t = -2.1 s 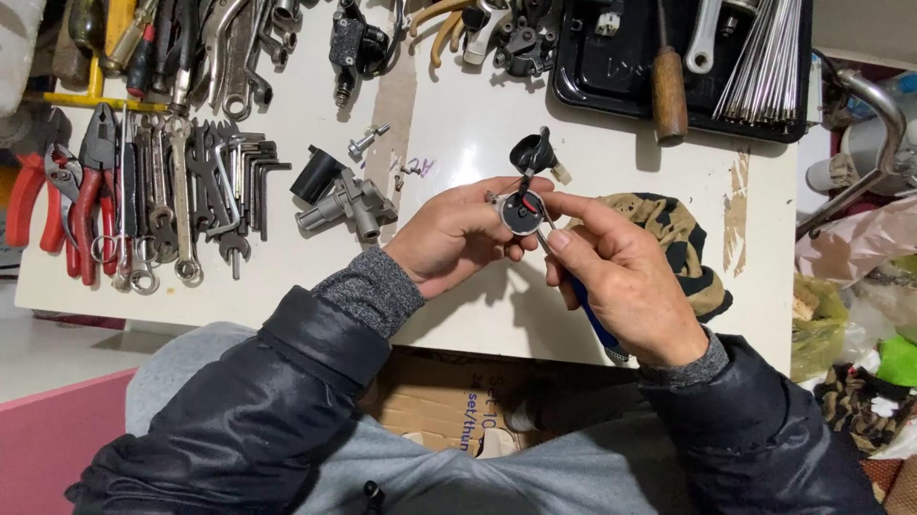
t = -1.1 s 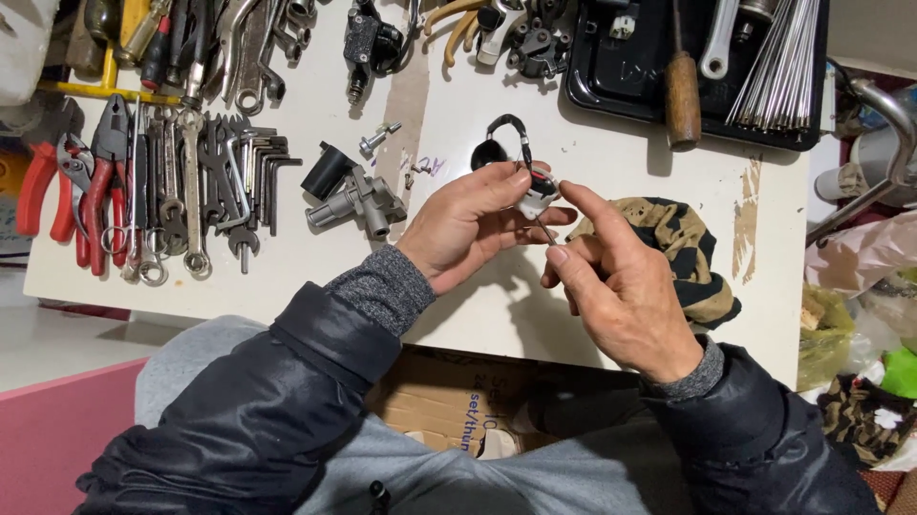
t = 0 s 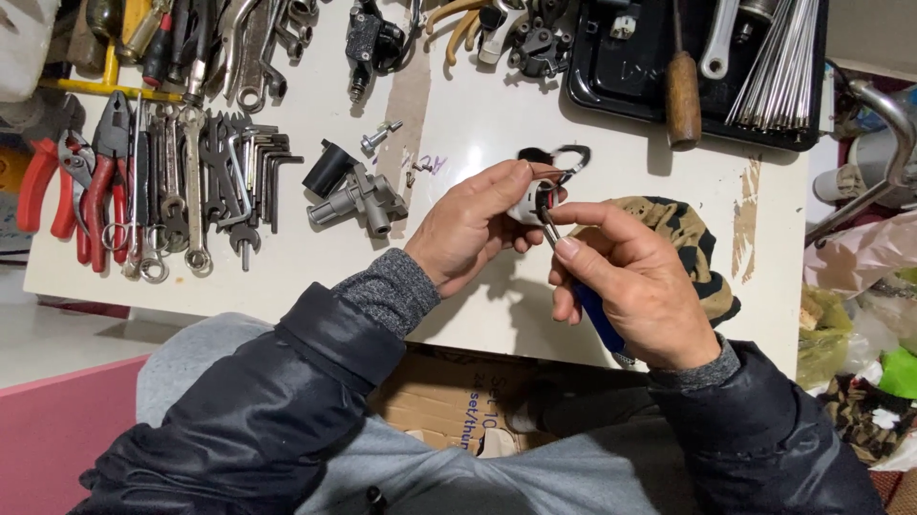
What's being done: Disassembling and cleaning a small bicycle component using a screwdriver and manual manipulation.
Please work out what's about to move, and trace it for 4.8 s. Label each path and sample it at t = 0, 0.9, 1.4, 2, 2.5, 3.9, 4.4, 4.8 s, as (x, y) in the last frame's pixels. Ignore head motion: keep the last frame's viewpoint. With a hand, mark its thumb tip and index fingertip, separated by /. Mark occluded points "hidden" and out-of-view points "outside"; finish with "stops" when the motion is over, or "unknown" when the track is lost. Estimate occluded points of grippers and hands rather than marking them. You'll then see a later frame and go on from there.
white round switch with black cable and cap: (534, 202) (525, 223) (532, 221) (545, 220) (535, 198) (527, 208) (518, 221) (537, 198)
blue-handled screwdriver: (586, 296) (572, 306) (586, 303) (591, 315) (581, 319) (569, 313) (568, 342) (561, 258)
left hand: (524, 168)/(558, 174) (513, 143)/(545, 222) (573, 227)/(563, 214) (575, 224)/(580, 218) (564, 191)/(565, 188) (562, 204)/(537, 196) (550, 206)/(517, 215) (572, 194)/(549, 170)
right hand: (562, 247)/(544, 219) (542, 253)/(537, 184) (558, 249)/(541, 199) (564, 257)/(551, 205) (553, 280)/(589, 148) (566, 284)/(570, 205) (558, 298)/(562, 220) (564, 276)/(573, 199)

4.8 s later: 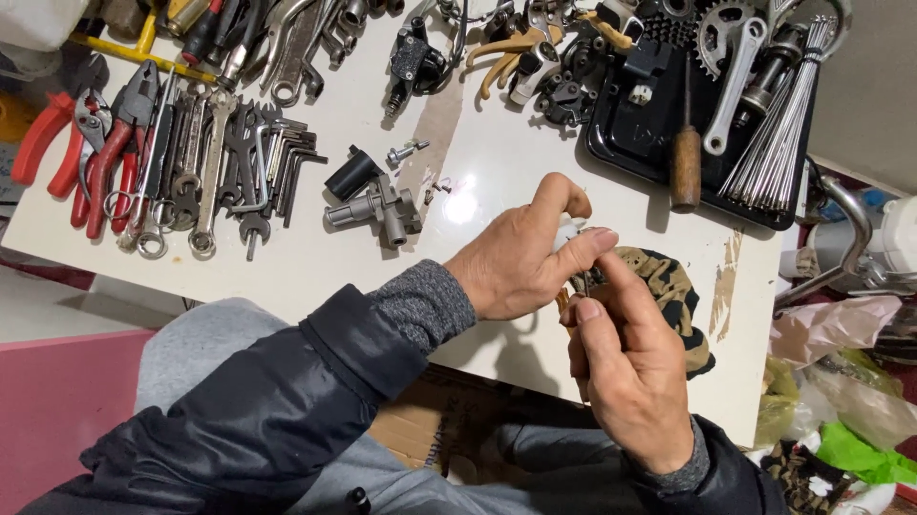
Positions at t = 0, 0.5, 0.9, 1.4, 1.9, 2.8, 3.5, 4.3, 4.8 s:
white round switch with black cable and cap: (569, 235) (578, 236) (582, 238) (587, 238) (590, 234) (579, 245) (573, 270) (566, 310) (571, 279)
blue-handled screwdriver: (585, 293) hidden hidden hidden (619, 337) (602, 364) (620, 368) (596, 322) (613, 351)
left hand: (606, 236)/(580, 211) (612, 247)/(598, 202) (613, 253)/(602, 211) (610, 255)/(601, 204) (613, 250)/(602, 206) (601, 250)/(588, 218) (594, 263)/(578, 253) (598, 296)/(575, 290) (596, 292)/(582, 275)
right hand: (587, 311)/(602, 241) (583, 314)/(616, 254) (588, 316)/(615, 249) (597, 309)/(626, 241) (594, 309)/(625, 245) (598, 319)/(605, 246) (604, 320)/(580, 291) (599, 326)/(586, 342) (602, 308)/(590, 320)

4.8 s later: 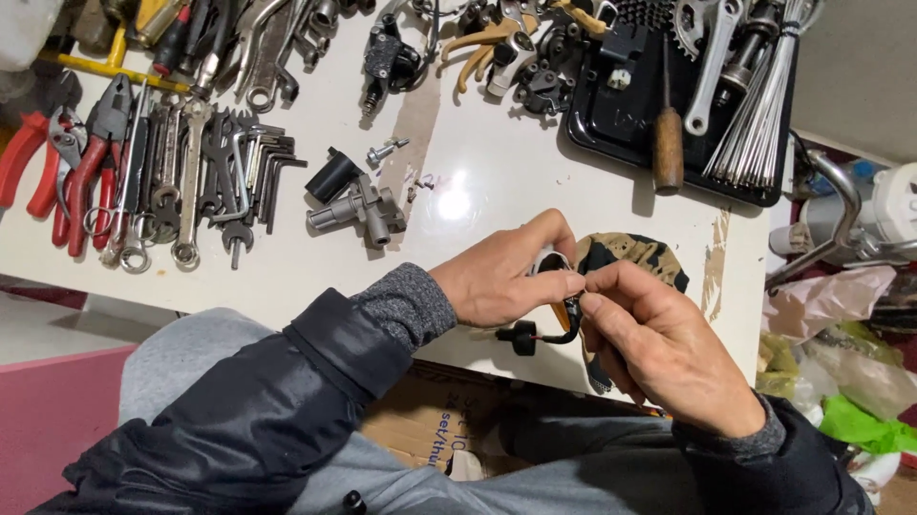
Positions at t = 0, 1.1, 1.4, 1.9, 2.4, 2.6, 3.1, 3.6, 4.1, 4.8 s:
white round switch with black cable and cap: (553, 267) (551, 249) (553, 252) (558, 276) (562, 288) (563, 293) (567, 304) (562, 339) (556, 336) (555, 285)
blue-handled screwdriver: (599, 338) hidden hidden (611, 356) (621, 365) (630, 363) (593, 321) (601, 334) (596, 330) (653, 360)
left hand: (578, 279)/(565, 263) (565, 250)/(549, 237) (568, 250)/(549, 241) (577, 273)/(554, 262) (577, 283)/(571, 280) (581, 291)/(576, 282) (585, 312)/(563, 297) (593, 326)/(579, 302) (586, 337)/(580, 306) (592, 292)/(572, 289)
right hand: (585, 295)/(575, 308) (563, 279)/(563, 302) (561, 279)/(559, 303) (578, 303)/(586, 326) (577, 315)/(576, 342) (585, 318)/(584, 342) (596, 328)/(605, 356) (599, 337)/(616, 368) (606, 340)/(622, 368) (611, 315)/(617, 334)

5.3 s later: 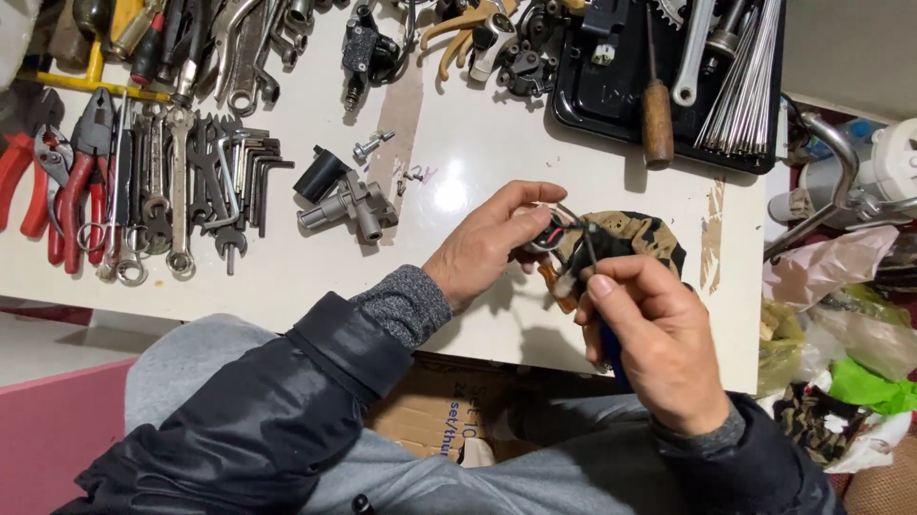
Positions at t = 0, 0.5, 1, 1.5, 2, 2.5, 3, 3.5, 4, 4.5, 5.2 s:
white round switch with black cable and cap: (542, 232) (556, 227) (570, 252) (543, 221) (539, 215) (537, 220) (543, 222) (538, 218) (537, 217) (538, 220) (540, 213)
blue-handled screwdriver: (606, 322) (595, 318) (613, 299) (610, 250) (573, 290) (575, 307) (579, 308) (564, 263) (562, 261) (564, 263) (569, 264)
left hand: (543, 210)/(562, 202) (564, 240)/(554, 204) (580, 262)/(565, 232) (558, 233)/(541, 211) (546, 234)/(557, 192) (541, 245)/(551, 200) (542, 256)/(554, 198) (545, 254)/(564, 199) (544, 239)/(557, 198) (542, 240)/(558, 203) (562, 241)/(565, 183)
right hand: (597, 287)/(587, 286) (592, 264)/(577, 251) (586, 263)/(585, 236) (613, 246)/(591, 225) (576, 270)/(567, 208) (571, 263)/(562, 211) (572, 264)/(561, 213) (568, 271)/(562, 207) (569, 272)/(560, 211) (570, 275)/(565, 216) (576, 276)/(570, 217)

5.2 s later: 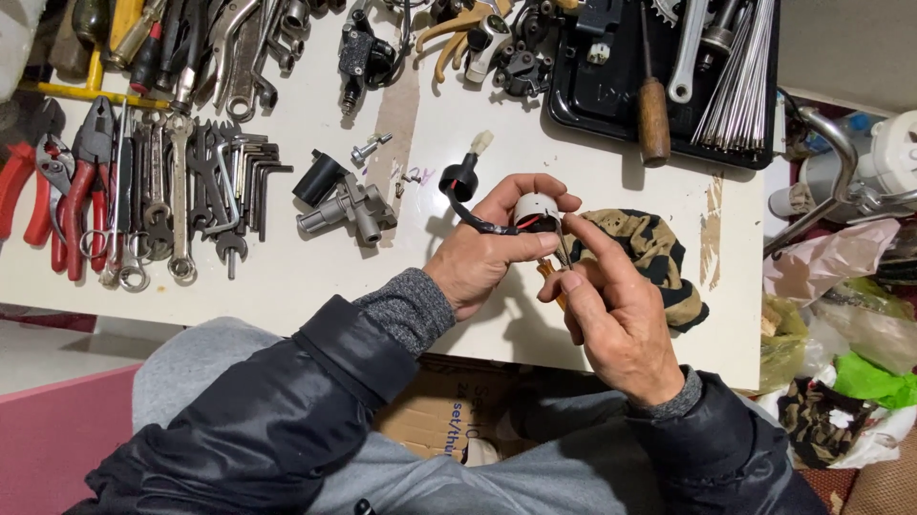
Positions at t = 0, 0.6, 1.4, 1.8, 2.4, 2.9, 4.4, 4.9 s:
white round switch with black cable and cap: (537, 215) (544, 225) (555, 220) (551, 221) (544, 225) (542, 230) (533, 255) (535, 271)
blue-handled screwdriver: (567, 265) (568, 264) (569, 266) (567, 266) hidden hidden (597, 322) (637, 323)
left hand: (560, 242)/(561, 185) (564, 244)/(562, 207) (578, 236)/(578, 186) (582, 231)/(575, 195) (562, 239)/(558, 208) (559, 224)/(561, 213) (554, 239)/(549, 243) (562, 257)/(550, 262)
right hand: (574, 277)/(567, 219) (577, 271)/(571, 213) (572, 277)/(589, 215) (568, 278)/(579, 219) (564, 277)/(575, 219) (560, 275)/(571, 217) (574, 282)/(548, 257) (594, 283)/(561, 280)

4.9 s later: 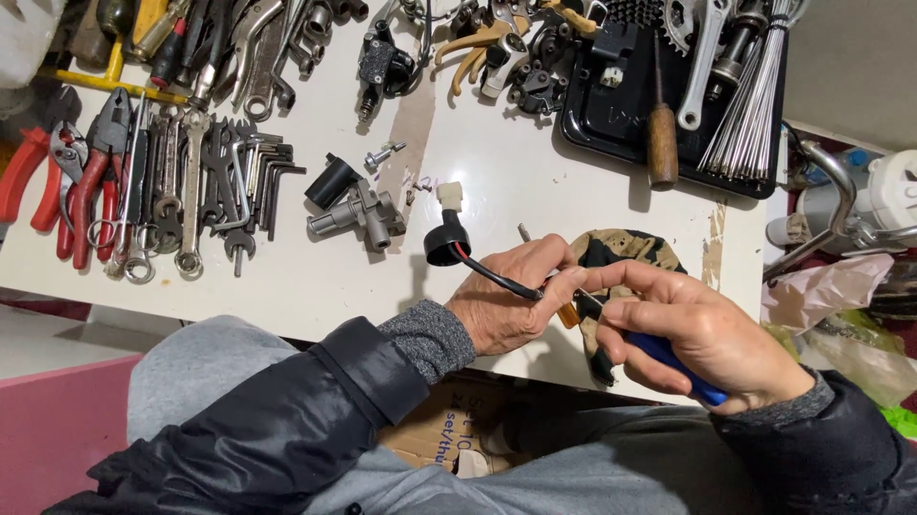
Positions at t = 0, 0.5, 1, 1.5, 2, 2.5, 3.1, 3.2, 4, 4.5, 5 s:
white round switch with black cable and cap: (547, 286) (540, 284) (523, 261) (519, 245) (526, 237) (527, 224) (525, 196) (537, 191) (536, 191) (555, 217) (548, 221)
blue-handled screwdriver: (648, 343) (654, 341) (589, 303) (608, 297) (568, 259) (566, 246) (622, 239) (619, 237) (602, 218) (590, 204) (586, 200)
tan and black camouflage cloth: (628, 256) (628, 256) (628, 256) (628, 256) (628, 256) (628, 256) (606, 273) (608, 272) (572, 243) (583, 274) (583, 274)
left hand: (575, 274)/(562, 279) (579, 282)/(564, 291) (539, 219)/(537, 246) (533, 206)/(539, 240) (547, 205)/(538, 245) (542, 205)/(536, 231) (548, 196)/(542, 217) (558, 191)/(550, 210) (556, 189)/(538, 198) (553, 218)/(534, 217) (536, 224)/(522, 211)
right hand: (607, 302)/(573, 297) (612, 311)/(574, 305) (567, 274)/(548, 266) (565, 257)/(565, 221) (534, 250)/(531, 231) (529, 243)/(532, 217) (599, 260)/(607, 246) (582, 262)/(585, 240) (581, 231)/(571, 214) (548, 203)/(554, 190) (554, 199)/(551, 190)

